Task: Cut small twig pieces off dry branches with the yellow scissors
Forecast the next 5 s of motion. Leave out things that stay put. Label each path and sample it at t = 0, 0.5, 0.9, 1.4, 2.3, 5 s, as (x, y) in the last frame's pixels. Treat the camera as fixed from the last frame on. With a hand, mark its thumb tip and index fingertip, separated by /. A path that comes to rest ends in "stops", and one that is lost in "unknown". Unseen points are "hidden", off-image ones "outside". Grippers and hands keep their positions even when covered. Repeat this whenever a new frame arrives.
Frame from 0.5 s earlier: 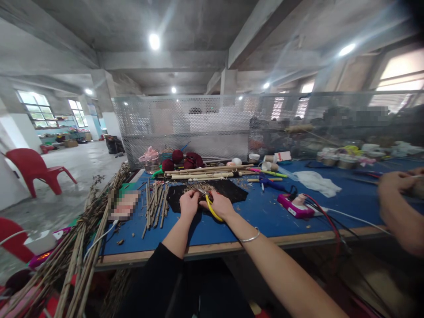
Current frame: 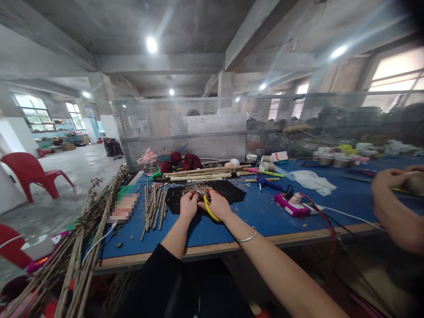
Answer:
yellow and red handled scissors: (207, 201) (206, 201) (207, 200) (208, 202) (207, 201) (213, 191)
left hand: (198, 193)/(200, 193) (196, 192)/(198, 195) (195, 193)/(196, 194) (197, 192)/(198, 192) (196, 192)/(198, 194) (152, 200)/(150, 198)
right hand: (199, 203)/(208, 196) (200, 202)/(210, 200) (200, 203)/(210, 197) (200, 201)/(209, 199) (201, 201)/(211, 199) (210, 192)/(214, 195)

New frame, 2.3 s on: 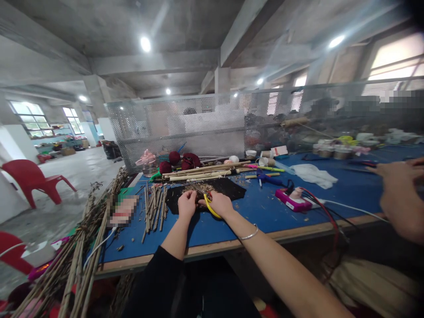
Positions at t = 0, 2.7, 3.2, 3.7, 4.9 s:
yellow and red handled scissors: (207, 200) (213, 190) (212, 189) (212, 189) (237, 192)
long dry twig: hidden hidden (149, 197) (162, 186) (196, 186)
left hand: (195, 192)/(198, 194) (152, 202)/(150, 200) (153, 198)/(150, 200) (161, 182)/(163, 183) (197, 187)/(193, 187)
right hand: (200, 201)/(211, 198) (209, 191)/(214, 194) (209, 192)/(213, 194) (208, 192)/(212, 193) (213, 196)/(215, 184)

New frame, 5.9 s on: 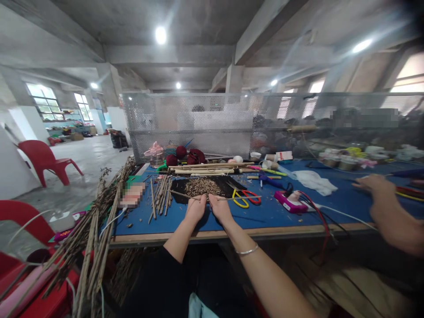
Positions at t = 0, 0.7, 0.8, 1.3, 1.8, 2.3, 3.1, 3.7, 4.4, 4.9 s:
long dry twig: (207, 199) (216, 200) (214, 197) (217, 197) (212, 205) (236, 205) (241, 218) (227, 226) (200, 223) (195, 205)
snapped dry twig half: hidden hidden hidden (185, 190) (206, 189) (189, 181) (171, 182) (158, 187) stops
left hand: (204, 195)/(206, 205) (209, 206)/(215, 188) (209, 201)/(213, 190) (200, 189)/(200, 190) (206, 193)/(210, 194) (197, 191)/(199, 188) (178, 187)/(177, 186) (189, 188)/(188, 189) (196, 191)/(196, 193) (196, 183)/(197, 184)
right hand: (209, 194)/(213, 206) (208, 193)/(207, 200) (209, 192)/(208, 201) (213, 189)/(215, 202) (206, 197)/(210, 205) (209, 193)/(212, 205) (223, 190)/(222, 200) (211, 194)/(212, 198) (206, 202)/(206, 195) (237, 197)/(240, 191)

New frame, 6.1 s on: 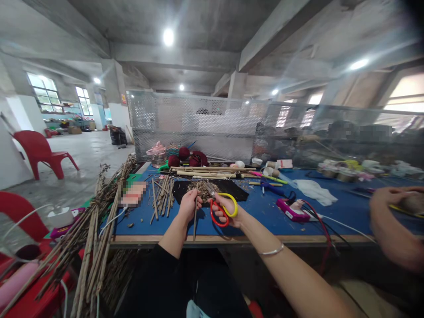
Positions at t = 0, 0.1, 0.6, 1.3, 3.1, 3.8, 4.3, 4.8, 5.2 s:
yellow and red handled scissors: (219, 204) (220, 206) (221, 208) (224, 211) hidden (219, 201) (214, 199) (210, 197) (215, 192)
long dry twig: (195, 215) (196, 215) (196, 216) (196, 216) (196, 218) (194, 217) (206, 218) (204, 215) (204, 214)
left hand: (198, 189)/(200, 193) (198, 189)/(200, 193) (198, 188)/(200, 193) (198, 189)/(199, 194) (201, 190)/(203, 195) (204, 192)/(207, 197) (210, 196)/(210, 199) (206, 193)/(207, 196) (207, 191)/(205, 195)

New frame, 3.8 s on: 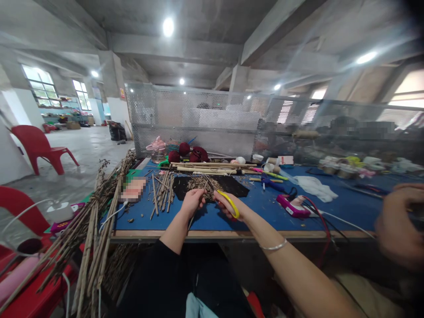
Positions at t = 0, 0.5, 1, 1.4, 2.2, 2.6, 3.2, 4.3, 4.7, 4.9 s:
yellow and red handled scissors: (220, 197) (214, 195) (210, 193) (213, 188) (220, 186) (214, 190) (213, 187) (214, 192) stops
long dry twig: (195, 212) (206, 214) (204, 211) (204, 210) (205, 203) (208, 206) stops
right hand: (214, 193)/(214, 200) (204, 199)/(209, 190) (202, 195)/(207, 192) (208, 190)/(213, 182) (217, 186)/(220, 185) (209, 193)/(214, 189) (208, 189)/(213, 186) (208, 195)/(217, 191) (208, 194)/(215, 195) (209, 193)/(216, 195)

